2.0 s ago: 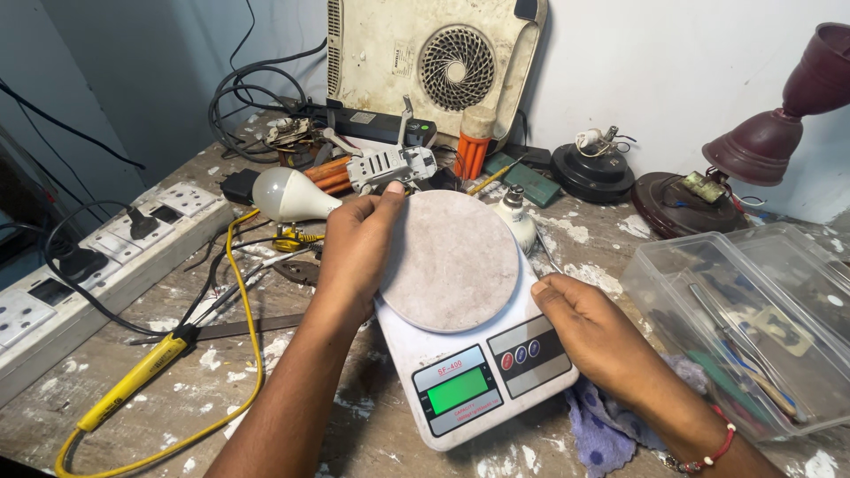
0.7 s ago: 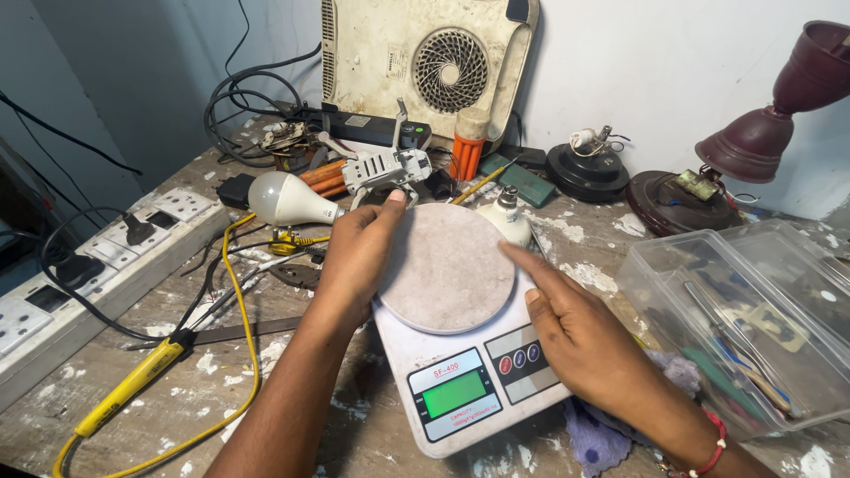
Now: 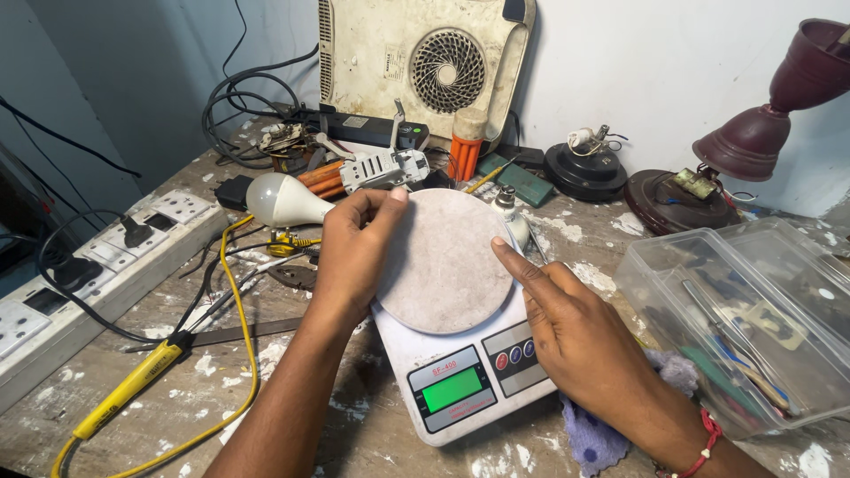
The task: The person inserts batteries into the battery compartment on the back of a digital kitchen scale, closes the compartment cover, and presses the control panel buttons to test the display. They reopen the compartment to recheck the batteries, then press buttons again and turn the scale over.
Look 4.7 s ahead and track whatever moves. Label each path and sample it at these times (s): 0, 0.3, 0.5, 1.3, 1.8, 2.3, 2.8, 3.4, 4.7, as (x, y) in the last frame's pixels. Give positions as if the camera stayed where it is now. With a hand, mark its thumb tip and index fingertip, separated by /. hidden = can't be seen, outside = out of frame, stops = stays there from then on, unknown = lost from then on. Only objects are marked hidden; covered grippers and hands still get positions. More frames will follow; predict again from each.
white digital kitchen scale: (461, 313) (463, 309) (466, 307) (464, 307) (466, 299) (463, 294) (458, 290) (451, 283) (449, 284)
left hand: (401, 193)/(406, 206) (435, 227)/(412, 197) (440, 228)/(420, 199) (438, 226)/(420, 199) (439, 223)/(419, 190) (444, 223)/(416, 181) (440, 228)/(411, 176) (427, 227)/(404, 169) (405, 211)/(392, 166)
right hand: (526, 299)/(494, 234) (530, 296)/(498, 231) (528, 294)/(503, 230) (531, 295)/(500, 230) (536, 292)/(507, 225) (535, 293)/(511, 225) (527, 296)/(512, 235) (529, 297)/(512, 239) (525, 313)/(501, 261)

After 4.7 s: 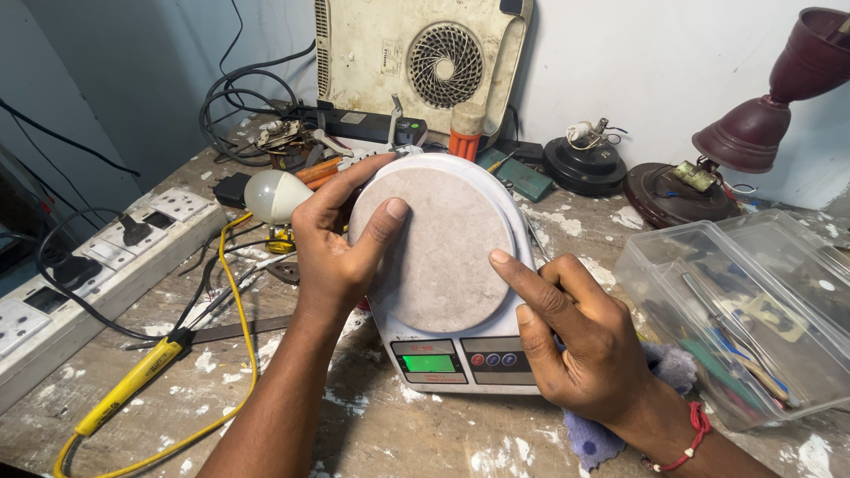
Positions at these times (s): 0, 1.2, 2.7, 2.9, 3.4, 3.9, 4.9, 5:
white digital kitchen scale: (448, 279) (365, 341) (331, 363) (339, 362) (380, 377) (399, 372) (574, 285) (574, 289)
left hand: (403, 205)/(389, 161) (260, 172)/(317, 209) (267, 167)/(315, 229) (275, 166)/(323, 227) (341, 188)/(387, 250) (359, 191)/(401, 240) (373, 191)/(448, 201) (373, 192)/(445, 206)
right hand: (523, 308)/(499, 255) (490, 322)/(480, 301) (475, 394)/(415, 342) (475, 393)/(415, 346) (477, 408)/(427, 294) (504, 386)/(454, 294) (576, 255)/(471, 312) (573, 256)/(471, 312)

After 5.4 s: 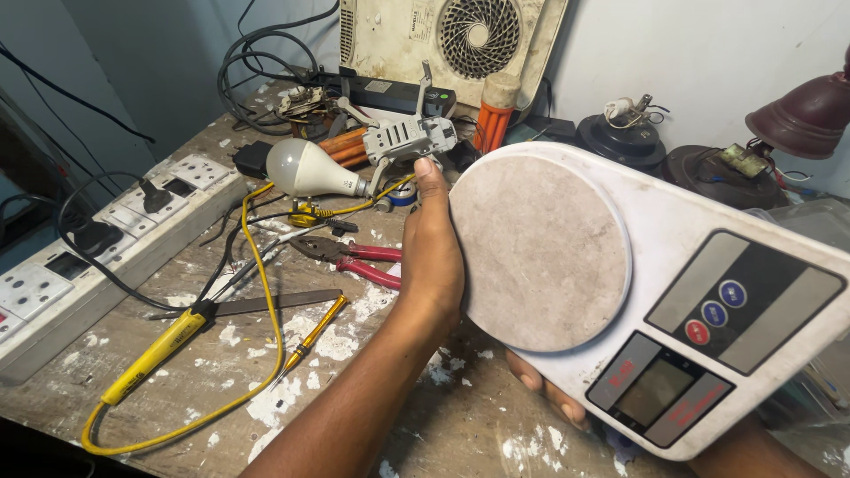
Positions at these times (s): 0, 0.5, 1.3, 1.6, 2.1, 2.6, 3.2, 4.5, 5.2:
white digital kitchen scale: (635, 292) (628, 290) (640, 301) (643, 302) (616, 285) (543, 263) (511, 250) (512, 252) (516, 255)
left hand: (420, 165)/(492, 192) (419, 165)/(489, 194) (425, 163)/(496, 195) (427, 163)/(496, 194) (416, 162)/(482, 193) (394, 146)/(438, 184) (367, 143)/(403, 186) (377, 141)/(416, 198) (378, 142)/(414, 196)
right hand: (618, 251)/(509, 304) (607, 258)/(512, 307) (582, 273)/(507, 316) (572, 279)/(504, 321) (563, 286)/(504, 319) (657, 214)/(598, 226) (571, 270)/(603, 208) (579, 263)/(597, 226) (595, 250)/(600, 234)

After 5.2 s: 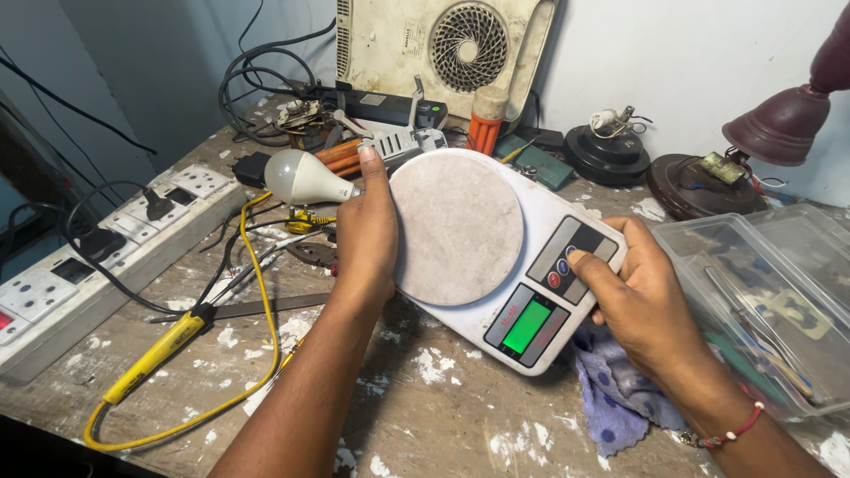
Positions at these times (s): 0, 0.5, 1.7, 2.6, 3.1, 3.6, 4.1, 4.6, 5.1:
right hand: (575, 253)/(580, 238) (574, 260)/(577, 243) (559, 278)/(570, 252) (550, 288)/(572, 252) (549, 287)/(571, 250) (545, 293)/(566, 254) (545, 290)/(568, 256) (543, 292)/(562, 256) (557, 275)/(564, 251)

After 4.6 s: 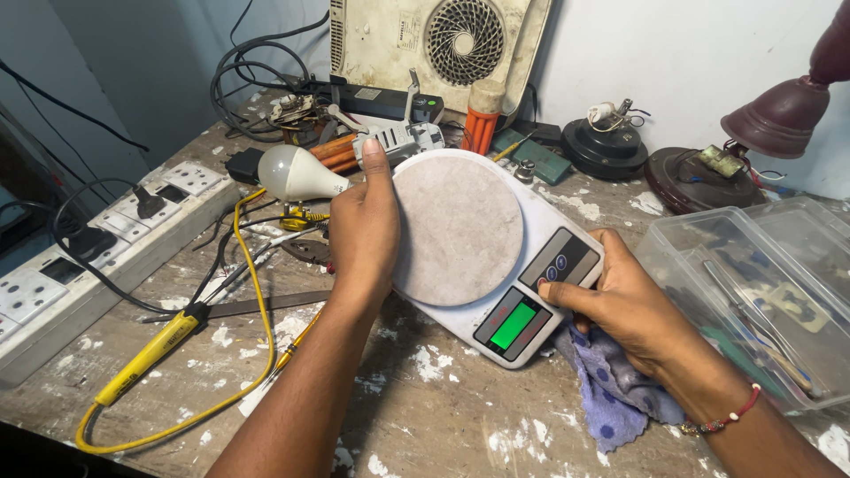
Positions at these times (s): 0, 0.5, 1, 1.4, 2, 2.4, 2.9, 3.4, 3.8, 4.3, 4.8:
white digital kitchen scale: (490, 258) (490, 256) (489, 256) (487, 256) (486, 259) (476, 264) (476, 269) (479, 258) (467, 263) (493, 245) (416, 189)
left hand: (374, 144)/(402, 206) (370, 143)/(403, 205) (367, 145)/(402, 204) (365, 145)/(403, 203) (368, 144)/(400, 205) (362, 147)/(384, 189) (365, 151)/(383, 190) (365, 146)/(410, 179) (388, 158)/(404, 180) (432, 167)/(402, 170) (323, 148)/(386, 139)
right hand: (542, 286)/(561, 250) (557, 269)/(563, 246) (554, 273)/(566, 249) (555, 273)/(564, 247) (560, 264)/(560, 257) (552, 263)/(558, 255) (556, 267)/(559, 265) (560, 259)/(552, 267) (552, 270)/(537, 278) (559, 256)/(560, 253) (465, 271)/(485, 229)

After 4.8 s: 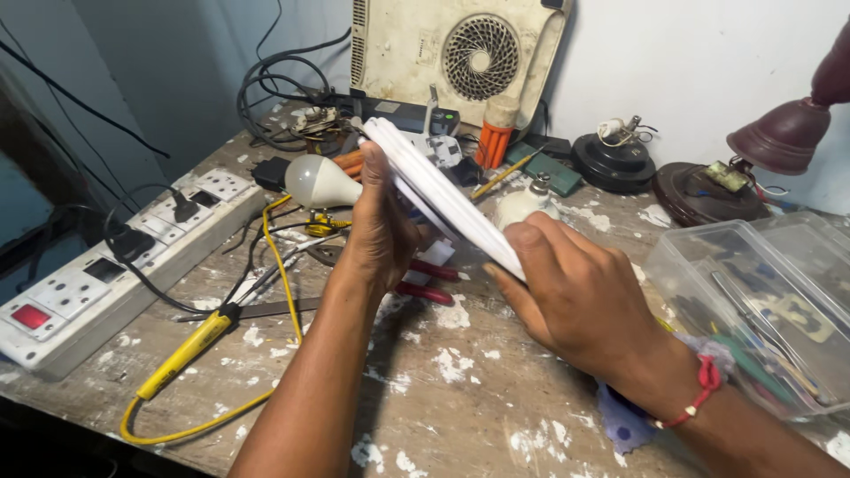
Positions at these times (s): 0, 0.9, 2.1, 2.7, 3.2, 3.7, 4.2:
white digital kitchen scale: (445, 199) (391, 227) (477, 268) (511, 286) (553, 310) (561, 322) (559, 308)
white battery compartment cover: (436, 252) hidden (599, 229) (583, 271) (617, 251) (617, 248) (650, 229)
left hand: (362, 160)/(411, 151) (311, 149)/(383, 142) (413, 175)/(477, 175) (435, 197)/(503, 174) (498, 212)/(498, 199) (517, 235)/(517, 211) (512, 229)/(509, 200)
right hand: (492, 276)/(513, 237) (453, 245)/(462, 243) (639, 235)/(647, 212) (593, 272)/(589, 276) (624, 257)/(641, 251) (628, 262)/(650, 252) (671, 251)/(694, 243)

